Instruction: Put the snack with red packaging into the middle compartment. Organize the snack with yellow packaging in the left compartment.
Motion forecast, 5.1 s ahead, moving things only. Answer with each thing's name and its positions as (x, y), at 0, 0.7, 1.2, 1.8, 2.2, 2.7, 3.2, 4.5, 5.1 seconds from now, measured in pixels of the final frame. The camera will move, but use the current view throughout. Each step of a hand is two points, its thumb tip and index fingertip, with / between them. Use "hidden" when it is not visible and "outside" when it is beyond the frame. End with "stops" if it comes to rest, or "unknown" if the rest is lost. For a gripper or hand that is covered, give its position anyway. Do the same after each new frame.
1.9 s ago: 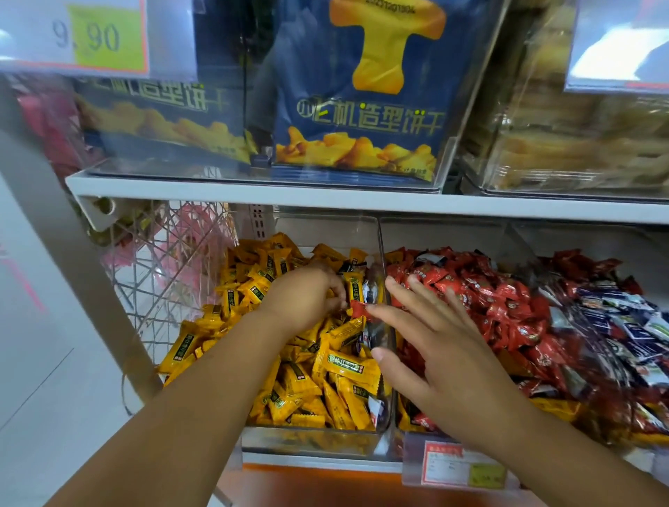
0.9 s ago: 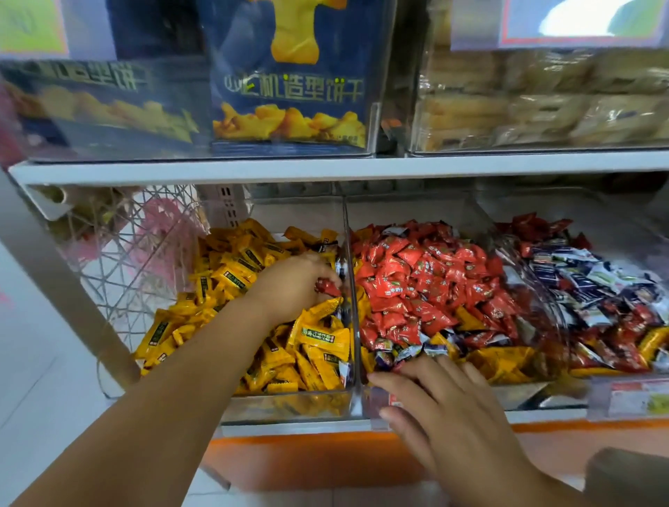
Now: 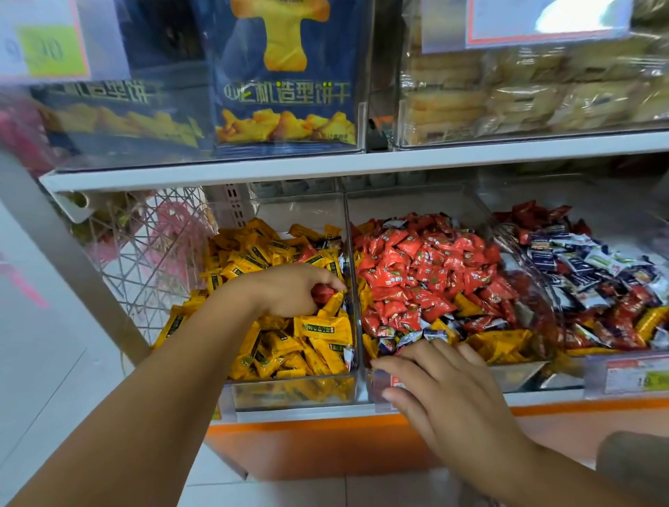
red wrapped snack: (322, 294) (378, 225) hidden hidden hidden hidden hidden hidden hidden
red wrapped snack: (306, 254) (306, 254) (306, 254) (306, 256) (294, 258) (416, 241) hidden hidden hidden
red wrapped snack: hidden hidden hidden hidden hidden hidden hidden (201, 326) (225, 269)
left hand: (313, 300)/(347, 283) (400, 238)/(401, 187) (303, 272)/(299, 251) (313, 256)/(318, 245) (300, 264)/(307, 262) (407, 229)/(416, 188) (313, 277)/(316, 268) (189, 481)/(179, 389) (173, 475)/(166, 390)
right hand: (385, 387)/(378, 359) (388, 375)/(380, 362) (442, 352)/(426, 362) (437, 349)/(431, 363) (437, 349)/(431, 364) (435, 351)/(432, 365) (428, 353)/(428, 367) (190, 344)/(169, 330) (220, 271)/(184, 253)

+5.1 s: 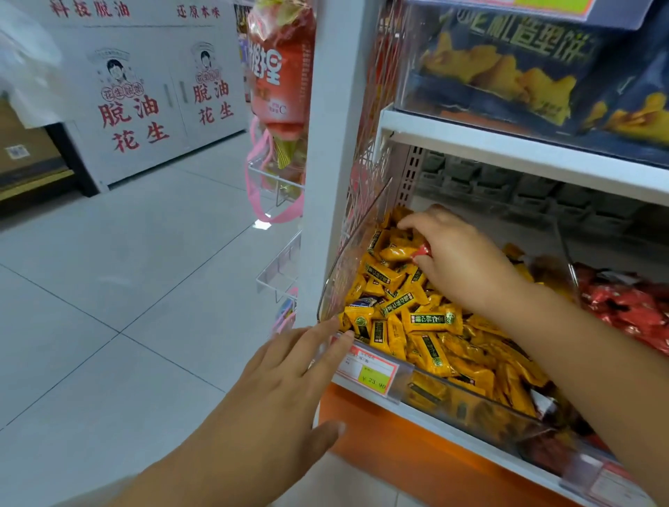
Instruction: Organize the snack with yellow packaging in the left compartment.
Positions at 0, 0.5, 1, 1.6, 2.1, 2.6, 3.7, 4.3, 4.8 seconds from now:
red wrapped snack: (422, 251) (386, 301) (430, 330) (397, 308) hidden hidden (377, 303) (598, 275) hidden
blue and white wrapped snack: (364, 303) (370, 303) (416, 325) (314, 326) (320, 335) (318, 336) (317, 331) (434, 359) (457, 375)
bunch of yellow wrapped snacks: (429, 319) (429, 319) (429, 319) (429, 319) (438, 330) (448, 281) (451, 292) (488, 318) (488, 318)
left hand: (348, 427)/(341, 342) (363, 422)/(362, 319) (427, 336)/(417, 277) (333, 328)/(328, 320) (330, 336)/(337, 327) (333, 334)/(337, 328) (340, 326)/(350, 317) (452, 359)/(456, 355) (468, 380)/(467, 373)
right hand: (416, 251)/(391, 221) (371, 310)/(358, 298) (422, 311)/(410, 307) (369, 314)/(358, 313) (390, 287)/(369, 284) (397, 297)/(349, 294) (377, 291)/(373, 293) (600, 267)/(593, 270) (523, 392)/(476, 373)

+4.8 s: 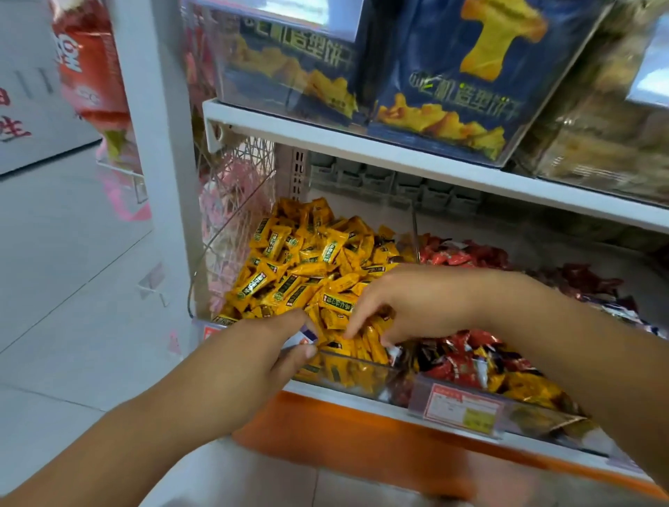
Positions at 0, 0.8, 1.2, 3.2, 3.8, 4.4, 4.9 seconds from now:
blue and white wrapped snack: (301, 338) (290, 344) (292, 338) (178, 320) (189, 315) (206, 315) (226, 306)
blue and white wrapped snack: (394, 355) (394, 355) (360, 330) hidden hidden hidden hidden
bunch of yellow wrapped snacks: (319, 282) (319, 282) (319, 282) (291, 297) (296, 283) (314, 290) (318, 293)
left hand: (320, 342)/(321, 336) (308, 349)/(316, 341) (310, 338)/(319, 334) (198, 317)/(209, 317) (213, 306)/(214, 303) (232, 307)/(231, 305) (249, 302)/(245, 300)
right hand: (374, 345)/(338, 337) (373, 332)/(358, 329) (357, 327)/(356, 325) (265, 293)/(254, 304) (255, 258)/(249, 258) (266, 283)/(262, 264) (257, 248)/(268, 222)

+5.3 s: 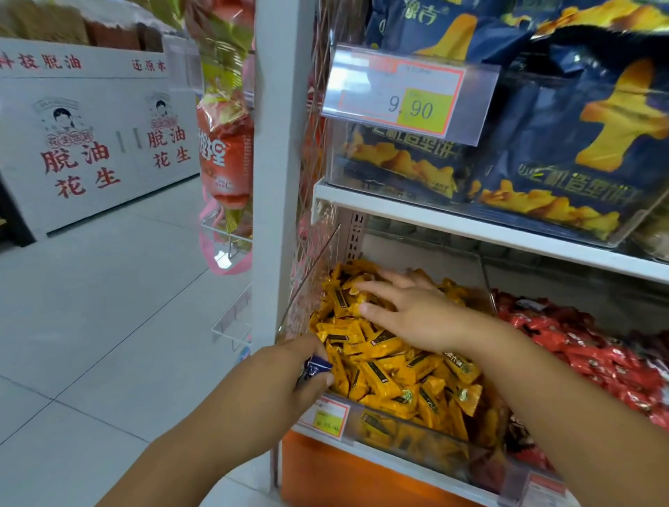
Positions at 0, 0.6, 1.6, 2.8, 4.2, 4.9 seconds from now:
blue and white wrapped snack: (316, 367) (311, 360) (365, 344) hidden hidden hidden
bunch of yellow wrapped snacks: (392, 355) (388, 345) (424, 345) stops
left hand: (337, 366)/(331, 364) (333, 356)/(324, 361) (387, 350)/(389, 302) (466, 361)/(468, 325) (429, 293)/(441, 289) (413, 298)/(405, 288)
right hand: (360, 301)/(356, 279) (370, 293)/(358, 262) (449, 319)/(429, 303) (631, 401)/(585, 365) (535, 387)/(515, 338) (539, 390)/(517, 340)

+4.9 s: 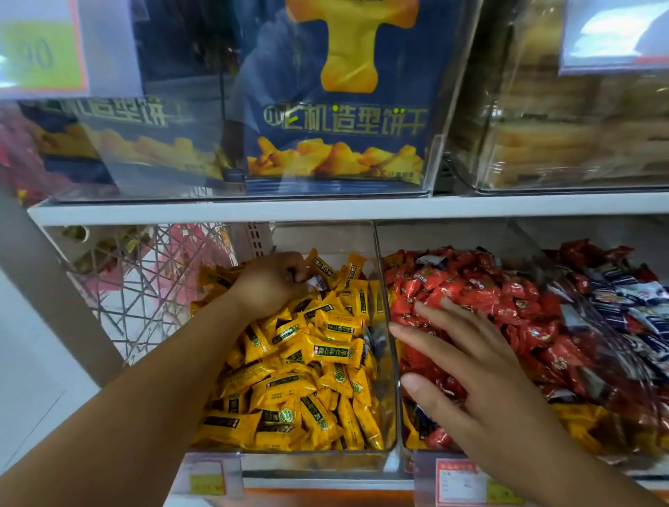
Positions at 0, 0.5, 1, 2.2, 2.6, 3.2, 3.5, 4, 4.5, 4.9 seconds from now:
blue and white wrapped snack: hidden (339, 238) (638, 254) hidden hidden hidden hidden hidden hidden hidden
blue and white wrapped snack: hidden hidden hidden hidden (370, 344) (366, 347) (369, 341) (334, 299) (630, 283) hidden
left hand: (313, 288)/(298, 281) (358, 235)/(365, 235) outside/(654, 234) (375, 331)/(375, 306) (364, 360)/(373, 323) (363, 353)/(376, 331) (366, 352)/(373, 333) (353, 315)/(343, 309) (664, 302)/(641, 281) (579, 258)/(496, 267)
right hand: (413, 376)/(390, 320) (456, 355)/(434, 310) outside (455, 383)/(437, 348) (462, 393)/(441, 358) (459, 391)/(441, 358) (461, 392)/(440, 362) (462, 396)/(442, 357) (664, 429)/(635, 373) (628, 425)/(621, 372)

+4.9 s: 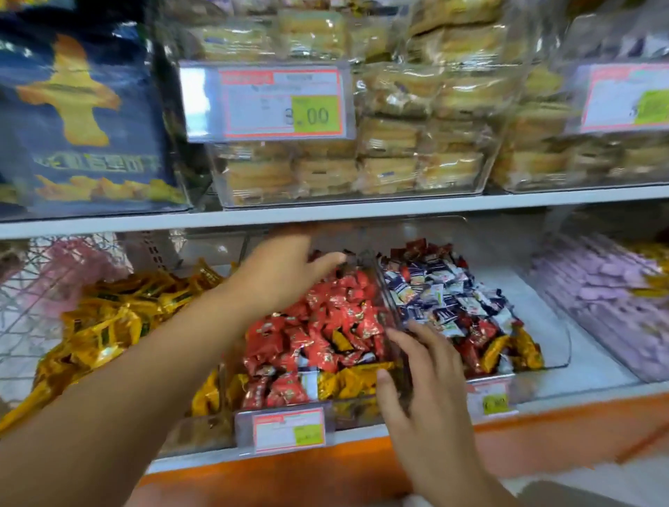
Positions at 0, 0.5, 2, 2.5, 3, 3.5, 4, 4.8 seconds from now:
red wrapped snack: hidden hidden hidden (180, 317) (168, 293) (267, 282) hidden hidden
bunch of yellow wrapped snacks: (115, 329) (132, 357) (172, 361) (172, 361) (172, 361) (172, 361) (172, 361) (166, 367)
left hand: (353, 252)/(314, 263) (205, 355)/(215, 352) (170, 289)/(177, 287) (165, 324)/(194, 305) (168, 304)/(176, 287) (253, 277)/(258, 239) (229, 366)/(240, 334) (223, 361)/(233, 322)
right hand: (379, 369)/(384, 333) (274, 354)/(279, 327) (275, 361)/(277, 336) (275, 359)/(277, 337) (277, 362)/(277, 339) stops

